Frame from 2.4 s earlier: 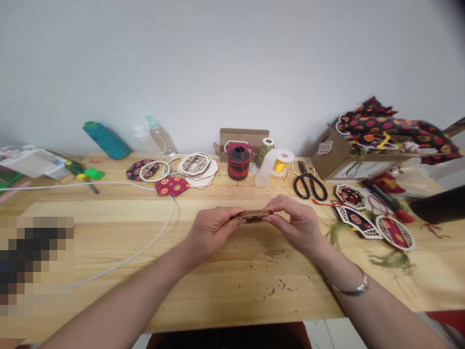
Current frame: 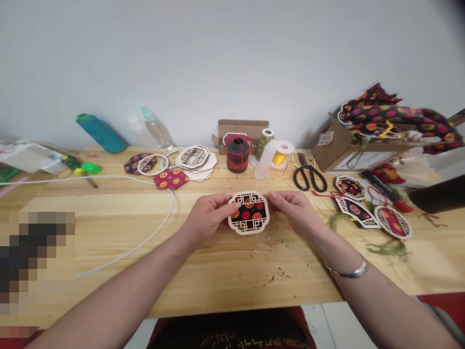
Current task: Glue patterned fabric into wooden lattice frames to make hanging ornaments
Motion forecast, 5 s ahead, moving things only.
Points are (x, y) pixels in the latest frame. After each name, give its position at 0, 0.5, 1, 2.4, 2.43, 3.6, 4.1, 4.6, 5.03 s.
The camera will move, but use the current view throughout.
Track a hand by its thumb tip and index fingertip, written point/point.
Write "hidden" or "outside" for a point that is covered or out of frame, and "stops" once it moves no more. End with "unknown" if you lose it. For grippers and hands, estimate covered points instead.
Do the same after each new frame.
left hand: (244, 204)/(247, 200) (240, 199)/(241, 198) (242, 204)/(239, 209) (240, 206)/(241, 194) (240, 206)/(241, 194) (238, 208)/(241, 198) (235, 206)/(237, 198) (243, 227)/(239, 195) (243, 232)/(240, 205)
right hand: (266, 194)/(257, 206) (260, 204)/(265, 215) (260, 203)/(269, 217) (256, 210)/(270, 224) (257, 210)/(270, 223) (254, 226)/(245, 191) stops

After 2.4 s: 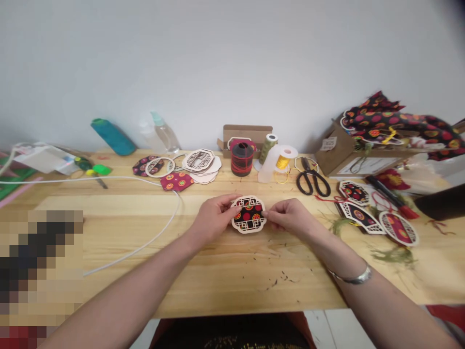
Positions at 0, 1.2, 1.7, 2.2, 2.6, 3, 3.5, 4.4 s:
octagonal wooden lattice ornament with black patterned fabric: (248, 214) (248, 217) (248, 218) (247, 216) (248, 218) (247, 218) (248, 218) (249, 224)
left hand: (244, 208)/(245, 197) (242, 211)/(245, 201) (240, 209)/(241, 201) (247, 230)/(243, 197) (247, 235)/(244, 208) (247, 234)/(244, 208) (244, 233)/(242, 205) (243, 242)/(245, 212)
right hand: (261, 213)/(274, 227) (258, 228)/(250, 194) (257, 228)/(249, 194) (257, 229)/(249, 195) (257, 229)/(248, 195) (257, 229)/(249, 194) (256, 234)/(249, 192) (255, 239)/(247, 196)

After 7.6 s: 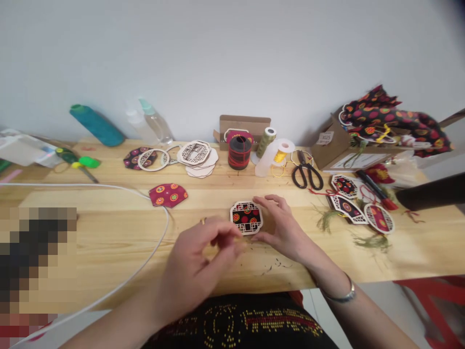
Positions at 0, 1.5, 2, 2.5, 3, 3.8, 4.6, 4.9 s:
right hand: (254, 235)/(254, 199) (256, 230)/(256, 200) (255, 232)/(257, 196) (258, 226)/(255, 203) (258, 226)/(255, 204) (264, 234)/(248, 234) (248, 267)/(244, 273) (264, 258)/(250, 262)

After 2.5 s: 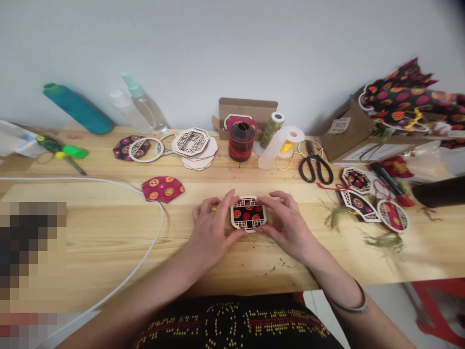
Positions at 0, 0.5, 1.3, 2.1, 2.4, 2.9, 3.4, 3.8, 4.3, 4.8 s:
octagonal wooden lattice ornament with black patterned fabric: (248, 214) (249, 215) (248, 218) (249, 220) (249, 220) (249, 220) (249, 217) (247, 224) stops
red patterned fan-shaped fabric piece: (163, 189) (163, 189) (163, 189) (163, 189) (163, 189) (163, 189) (163, 189) (163, 189) (153, 187) (166, 179)
left hand: (243, 226)/(237, 189) (233, 218)/(232, 193) (234, 218)/(241, 204) (252, 236)/(256, 243) (240, 236)/(238, 256) (256, 266)/(244, 279) (247, 228)/(252, 221) (257, 268)/(241, 262) (255, 273)/(242, 266) unknown
right hand: (261, 224)/(257, 199) (260, 224)/(258, 200) (268, 233)/(250, 235) (249, 270)/(245, 275) (267, 260)/(251, 264) (271, 250)/(274, 260) (271, 214)/(259, 198) (180, 207)/(179, 187) (163, 194)/(163, 183) (172, 192)/(175, 173)

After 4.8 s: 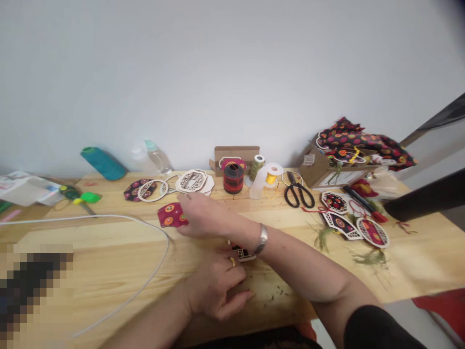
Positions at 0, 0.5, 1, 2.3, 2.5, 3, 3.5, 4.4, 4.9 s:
octagonal wooden lattice ornament with black patterned fabric: (243, 251) (245, 243) (245, 242) (200, 230) (207, 231) (198, 231) stops
red patterned fan-shaped fabric piece: (172, 215) (271, 211) (270, 215) (254, 232) (252, 233) (251, 232) stops
right hand: (178, 226)/(180, 209) (270, 224)/(274, 198) (273, 226)/(273, 197) (261, 243)/(253, 213) (259, 247)/(253, 211) (259, 243)/(254, 211) (260, 242)/(255, 213) (253, 272)/(246, 220) (253, 265)/(247, 217)

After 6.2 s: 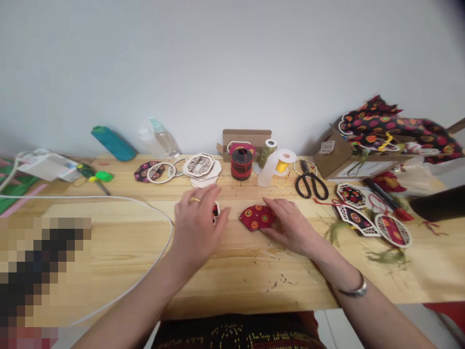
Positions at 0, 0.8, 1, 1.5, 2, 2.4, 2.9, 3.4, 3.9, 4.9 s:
fan-shaped wooden lattice frame: (179, 167) (180, 166) (179, 166) (167, 162) (218, 173) (265, 220) (255, 208) (270, 210) (259, 214) (258, 216)
left hand: (224, 205)/(220, 188) (176, 172)/(179, 173) (176, 177)/(179, 175) (164, 169)/(161, 171) (208, 183)/(209, 187) (259, 223)/(257, 226) (256, 219)/(256, 221) (245, 207)/(248, 207) (254, 217)/(250, 211) (252, 227)/(249, 207)
right hand: (263, 227)/(260, 198) (262, 232)/(260, 201) (262, 232)/(260, 201) (262, 231)/(259, 202) (266, 227)/(264, 197) (276, 216)/(269, 198) (279, 206)/(271, 200) (280, 207)/(276, 211) (270, 227)/(266, 202) (267, 226)/(265, 205)

